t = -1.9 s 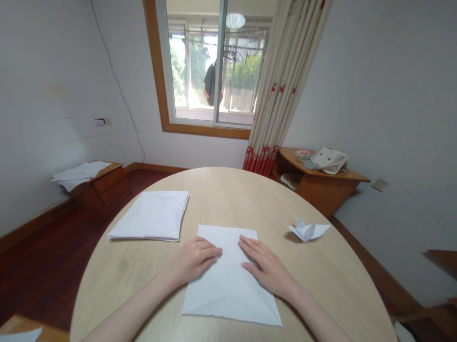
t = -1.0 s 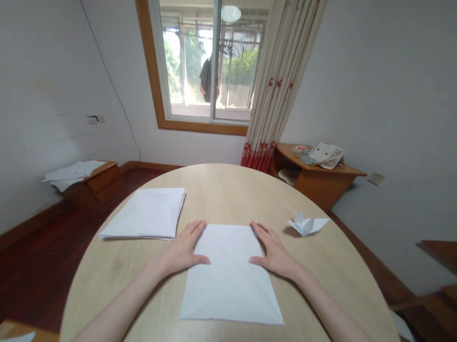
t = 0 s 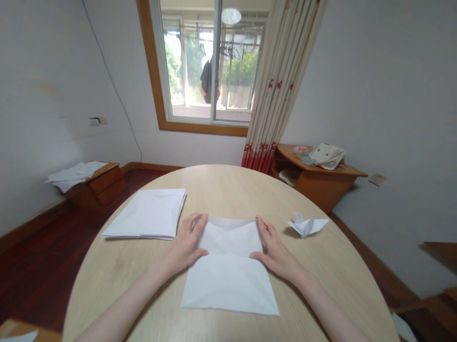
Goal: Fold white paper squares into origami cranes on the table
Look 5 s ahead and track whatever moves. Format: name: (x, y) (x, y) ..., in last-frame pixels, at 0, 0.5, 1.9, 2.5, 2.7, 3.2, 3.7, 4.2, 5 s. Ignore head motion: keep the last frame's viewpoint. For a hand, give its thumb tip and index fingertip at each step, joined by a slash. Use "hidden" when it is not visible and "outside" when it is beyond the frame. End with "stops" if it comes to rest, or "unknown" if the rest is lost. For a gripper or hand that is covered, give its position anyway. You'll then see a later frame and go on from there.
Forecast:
white paper square: (230, 257) (230, 256) (229, 272) (229, 275) (228, 275) (228, 271) (227, 264) stops
left hand: (204, 247)/(208, 215) (202, 238)/(209, 214) (203, 233)/(218, 246) (221, 264)/(222, 268) (219, 269)/(224, 267) (222, 271)/(227, 255) (223, 267)/(227, 247) (222, 266)/(222, 243) (219, 267)/(205, 238)
right hand: (252, 249)/(258, 215) (259, 239)/(261, 215) (266, 250)/(253, 240) (245, 267)/(238, 271) (240, 274)/(233, 274) (237, 277)/(228, 255) (234, 267)/(225, 245) (233, 268)/(227, 245) (237, 268)/(248, 240)

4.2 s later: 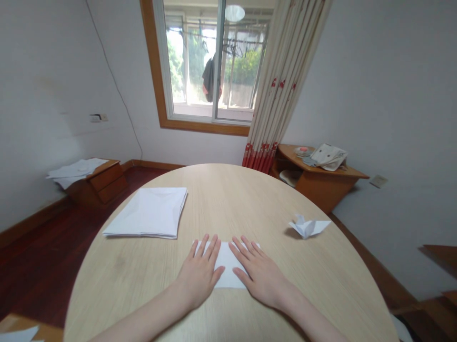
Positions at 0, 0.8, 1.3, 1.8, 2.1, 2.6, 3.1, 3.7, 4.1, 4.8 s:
left hand: (222, 266)/(222, 243) (220, 267)/(205, 237) (220, 267)/(197, 236) (221, 267)/(224, 242) (225, 296)/(224, 245) (220, 284)/(227, 256) (210, 269)/(228, 258) (209, 251)/(225, 239) (207, 243)/(213, 224) (206, 240)/(214, 223)
right hand: (234, 268)/(228, 245) (237, 268)/(249, 241) (240, 268)/(255, 239) (241, 266)/(246, 236) (241, 287)/(240, 242) (243, 297)/(240, 243) (243, 288)/(238, 245) (261, 260)/(246, 249) (265, 252)/(250, 238) (258, 247)/(247, 230)

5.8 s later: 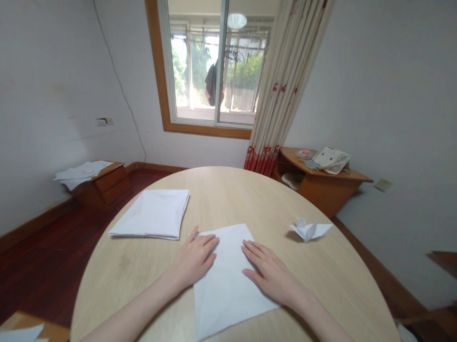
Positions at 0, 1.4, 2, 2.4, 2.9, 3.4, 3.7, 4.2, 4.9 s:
white paper square: (228, 269) (231, 264) (231, 264) (231, 267) (231, 272) (232, 281) (232, 284) (233, 283) (231, 268)
left hand: (213, 252)/(221, 242) (213, 255)/(217, 225) (210, 255)/(215, 218) (207, 252)/(213, 219) (218, 252)/(223, 238) (217, 245)/(224, 253) (223, 254)/(227, 260) (224, 266)/(229, 271) (225, 266)/(228, 253)
right hand: (244, 270)/(239, 248) (248, 255)/(247, 226) (252, 254)/(251, 223) (254, 249)/(242, 239) (253, 253)/(241, 246) (257, 254)/(243, 260) (244, 260)/(240, 267) (240, 268)/(231, 264) (239, 267)/(229, 250)

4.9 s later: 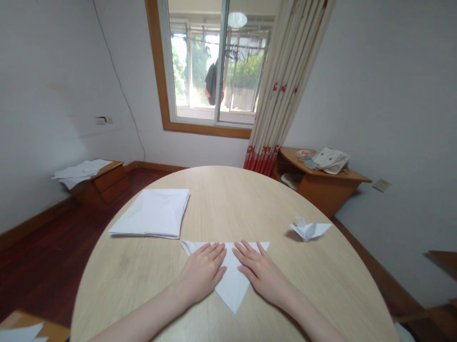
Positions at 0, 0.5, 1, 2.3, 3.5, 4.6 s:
white paper square: (231, 267) (231, 267) (240, 262) (242, 259) (237, 262) (238, 260)
left hand: (225, 265)/(228, 252) (225, 266)/(229, 253) (223, 261)/(225, 243) (206, 247)/(218, 235) (228, 275)/(225, 244) (226, 282)/(228, 246)
right hand: (239, 266)/(229, 250) (241, 266)/(232, 247) (252, 257)/(241, 241) (254, 254)/(244, 240) (247, 266)/(244, 240) (243, 269)/(242, 241)

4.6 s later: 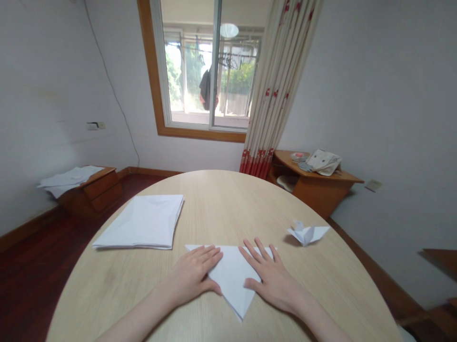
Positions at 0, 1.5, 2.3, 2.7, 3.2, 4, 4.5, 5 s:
white paper square: (235, 271) (232, 272) (230, 271) (229, 272) (226, 274) (227, 268) (227, 271) (230, 274)
left hand: (222, 296)/(225, 256) (207, 256)/(214, 234) (205, 256)/(212, 231) (208, 262)/(221, 247) (207, 264)/(220, 250) (216, 278)/(221, 263) (217, 271)/(223, 272) (213, 267)/(216, 245)
right hand: (240, 281)/(239, 248) (256, 256)/(249, 236) (253, 258)/(250, 230) (247, 265)/(236, 255) (244, 278)/(227, 268) (237, 277)/(230, 263) (242, 273)/(230, 257) (247, 264)/(241, 240)

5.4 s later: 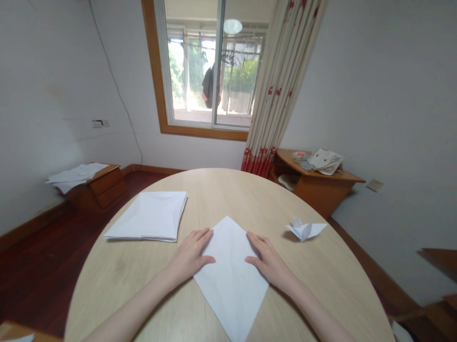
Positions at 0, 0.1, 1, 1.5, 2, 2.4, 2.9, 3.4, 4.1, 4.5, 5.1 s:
white paper square: (231, 266) (231, 266) (231, 265) (231, 267) (233, 269) (231, 280) (232, 286) (231, 274) (231, 269) stops
left hand: (212, 258)/(214, 232) (212, 258)/(214, 232) (211, 258)/(207, 221) (206, 254)/(214, 228) (210, 238)/(218, 236) (207, 235)/(220, 242) (223, 265)/(227, 269) (223, 275)/(229, 260) (222, 274)/(228, 253) (223, 275)/(227, 253) (218, 297)/(222, 246)
right hand: (250, 257)/(245, 233) (250, 256)/(247, 231) (251, 255)/(254, 221) (250, 249)/(251, 223) (269, 239)/(244, 236) (267, 246)/(243, 258) (239, 268)/(235, 279) (238, 278)/(228, 258) (239, 280)/(231, 251) (239, 284)/(238, 245) (243, 277)/(240, 242)

